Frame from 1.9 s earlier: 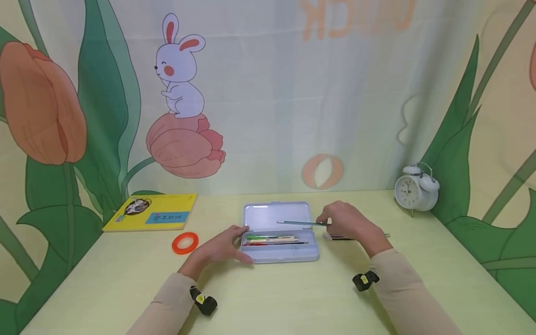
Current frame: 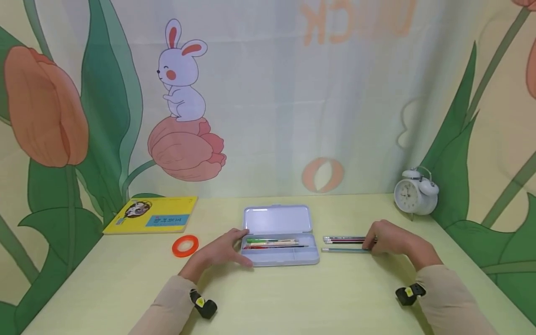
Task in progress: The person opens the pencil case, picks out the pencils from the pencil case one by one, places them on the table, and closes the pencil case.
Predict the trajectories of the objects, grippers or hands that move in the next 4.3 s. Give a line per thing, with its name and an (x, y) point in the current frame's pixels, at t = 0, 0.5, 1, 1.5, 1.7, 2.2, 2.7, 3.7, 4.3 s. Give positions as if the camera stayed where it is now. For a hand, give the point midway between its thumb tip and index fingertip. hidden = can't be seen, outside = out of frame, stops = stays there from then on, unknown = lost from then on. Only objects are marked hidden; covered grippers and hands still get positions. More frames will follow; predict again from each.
right hand: (360, 245) (360, 245) (362, 241) (363, 240) (363, 239) (363, 239) (362, 239) (329, 222) (298, 236)

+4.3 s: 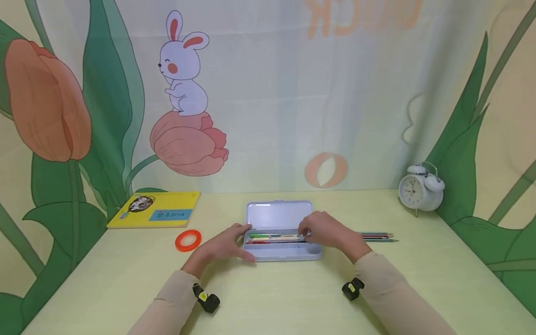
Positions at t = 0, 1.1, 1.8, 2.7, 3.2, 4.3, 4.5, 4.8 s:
dark navy pencil with white eraser: (279, 242) (279, 239) (279, 238) (277, 239) (278, 239) (308, 236) (329, 234) (348, 240)
right hand: (300, 232) (297, 232) (290, 233) (281, 232) (278, 232) (319, 229) (330, 228) (343, 232)

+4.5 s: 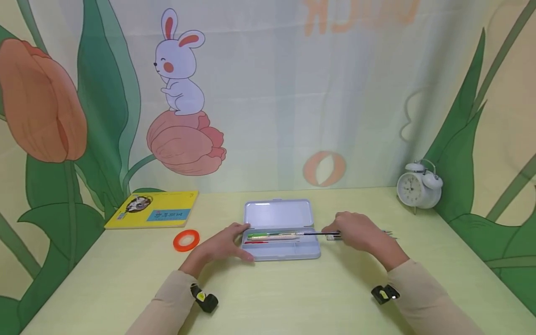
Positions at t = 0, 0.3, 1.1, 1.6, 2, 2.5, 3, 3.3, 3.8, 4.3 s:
dark navy pencil with white eraser: (327, 233) (346, 239) (363, 247) (362, 247) (361, 243) (362, 242) (361, 242) (359, 242) hidden hidden
right hand: (329, 227) (341, 230) (358, 238) (360, 241) (361, 239) (360, 236) (358, 235) (350, 233) (311, 231) (305, 231)

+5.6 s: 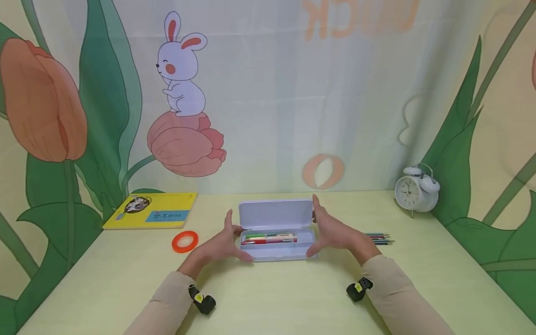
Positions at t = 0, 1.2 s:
left hand: (246, 227) (251, 243)
right hand: (306, 219) (309, 243)

